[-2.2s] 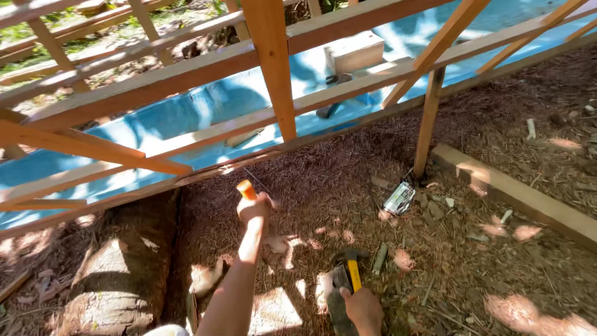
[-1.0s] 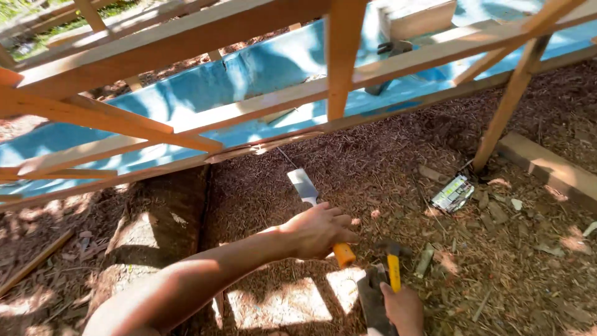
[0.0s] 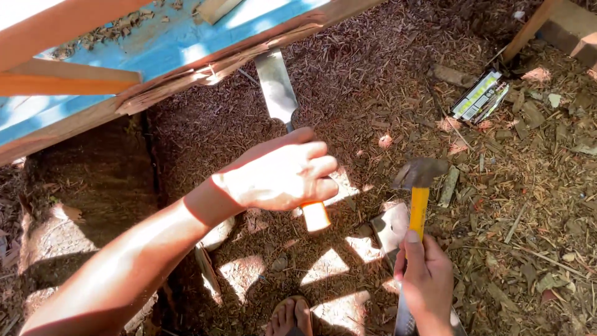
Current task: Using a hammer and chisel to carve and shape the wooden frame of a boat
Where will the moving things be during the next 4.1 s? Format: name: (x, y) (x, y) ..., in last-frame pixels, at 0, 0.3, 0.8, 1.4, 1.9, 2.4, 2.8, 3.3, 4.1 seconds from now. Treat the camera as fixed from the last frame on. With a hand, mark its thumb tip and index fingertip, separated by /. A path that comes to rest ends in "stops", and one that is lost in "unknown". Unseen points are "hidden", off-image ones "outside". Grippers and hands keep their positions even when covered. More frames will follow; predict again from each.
chisel with orange handle: (294, 140) (299, 142) (297, 139) (293, 135) (298, 127) (306, 133) (284, 146) (282, 146) (252, 153)
claw hammer with yellow handle: (416, 229) (420, 239) (407, 299) (343, 230) (390, 259) (373, 246) (386, 300) (331, 232) (317, 231)
left hand: (332, 181)/(320, 185) (332, 183)/(325, 182) (326, 187)/(318, 183) (330, 175)/(320, 177) (325, 169)/(318, 172) (329, 168)/(327, 162) (319, 174)/(307, 173) (314, 164)/(302, 158) (292, 178)/(273, 181)
right hand: (412, 235)/(398, 254) (408, 254)/(392, 272) (377, 315)/(359, 286) (337, 231)/(328, 228) (344, 211)/(352, 233) (355, 252)/(344, 265) (392, 277)/(344, 275) (327, 247)/(327, 233) (311, 242)/(324, 242)

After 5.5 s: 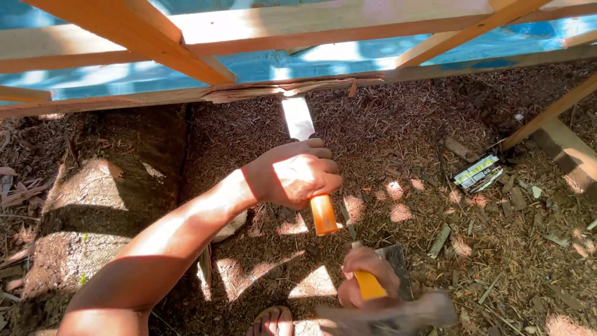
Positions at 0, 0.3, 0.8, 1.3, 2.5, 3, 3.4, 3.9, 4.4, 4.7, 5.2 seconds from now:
chisel with orange handle: (310, 164) (305, 164) (307, 160) (305, 165) (281, 166) (284, 163) (279, 165) (279, 160) (280, 173) (276, 136) (257, 167)
claw hammer with yellow handle: (373, 291) (360, 299) (329, 239) (373, 264) (351, 273) (349, 276) (331, 294) (325, 237) (345, 293) (342, 252) (339, 286)
left hand: (318, 196)/(321, 187) (313, 194)/(314, 183) (339, 192)/(320, 184) (342, 194)/(322, 197) (313, 193)/(294, 188) (318, 183)/(296, 182) (313, 182)/(290, 183) (312, 184)/(291, 185) (312, 183)/(291, 185) (311, 150)/(288, 156) (287, 187)/(273, 190)
right hand: (351, 273)/(348, 268) (340, 266)/(344, 266) (319, 248)/(331, 242) (361, 269)/(355, 278) (339, 279)/(325, 270) (333, 279)/(325, 273) (330, 279)/(326, 269) (311, 257)/(336, 245) (327, 249)/(341, 269) (326, 266)/(354, 255) (321, 288)/(336, 278)

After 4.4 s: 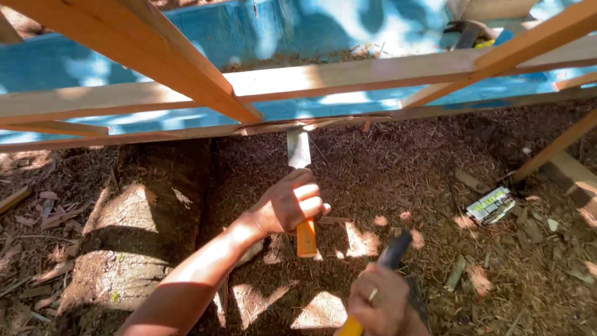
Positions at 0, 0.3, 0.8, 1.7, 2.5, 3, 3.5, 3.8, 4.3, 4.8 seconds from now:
chisel with orange handle: (302, 191) (300, 159) (282, 186) (282, 186) (267, 186) (265, 188) (260, 188) (244, 154) (278, 156) (269, 148)
claw hammer with yellow handle: (362, 308) (357, 269) (356, 299) (342, 271) (314, 260) (331, 275) (305, 304) (333, 255) (320, 278) (320, 284)
left hand: (330, 200)/(311, 203) (330, 171)/(310, 177) (308, 204)/(296, 207) (309, 192)/(295, 198) (295, 199)/(280, 205) (289, 204)/(283, 204) (288, 201)/(274, 206) (282, 147)/(269, 157) (300, 144)/(300, 112) (290, 137)/(296, 138)
right hand: (344, 265)/(357, 285) (343, 282)/(369, 273) (339, 300)/(352, 292) (326, 285)/(353, 273) (315, 262)/(333, 272) (318, 293)/(339, 272) (304, 286)/(320, 276) (325, 270)/(345, 272) (323, 299)/(331, 306) (321, 302)/(327, 306)

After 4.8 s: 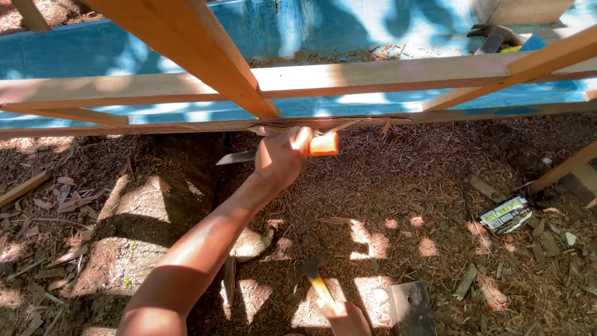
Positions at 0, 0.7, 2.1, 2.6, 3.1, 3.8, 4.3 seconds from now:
chisel with orange handle: (278, 152) (276, 156) (321, 149) (298, 137) (283, 133) (362, 150) (354, 135)
claw hammer with yellow handle: (322, 291) (327, 300) hidden hidden (404, 241) (424, 269) (440, 291)
left hand: (299, 142)/(305, 143) (296, 151)/(303, 152) (356, 147)/(366, 125) (320, 136)/(329, 119) (299, 116)/(304, 111) (401, 141)/(403, 130) (382, 121)/(375, 118)

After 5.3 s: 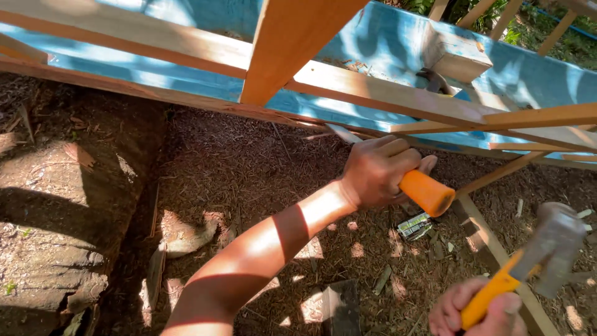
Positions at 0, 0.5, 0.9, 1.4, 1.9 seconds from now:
chisel with orange handle: (387, 168) (388, 149) (396, 148) (352, 177) (331, 155)
claw hammer with yellow handle: (499, 285) (444, 225) (443, 254) (409, 265) (386, 281)
left hand: (432, 162)/(406, 171) (422, 146)/(414, 143) (418, 148)/(416, 140) (376, 181)/(385, 161) (351, 145)/(358, 137)
right hand: (514, 300)/(460, 306) (454, 248)/(424, 265) (464, 261)/(472, 285) (413, 267)/(390, 291) (387, 274)/(372, 298)

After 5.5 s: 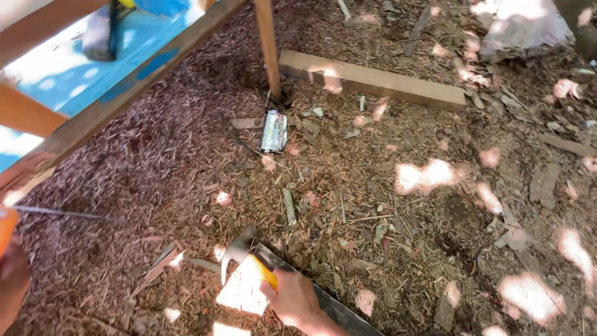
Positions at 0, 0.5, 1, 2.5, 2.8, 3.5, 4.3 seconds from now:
chisel with orange handle: hidden (1, 288) outside (80, 252) (72, 258) (61, 260) (80, 263)
claw hammer with yellow handle: (263, 273) (268, 269) (271, 283) (251, 262) (235, 297) (211, 321) outside
right hand: (263, 282)/(270, 293) (267, 281)/(269, 289) (264, 279)/(267, 296) (255, 275)/(245, 302) (220, 300)/(232, 303) outside outside

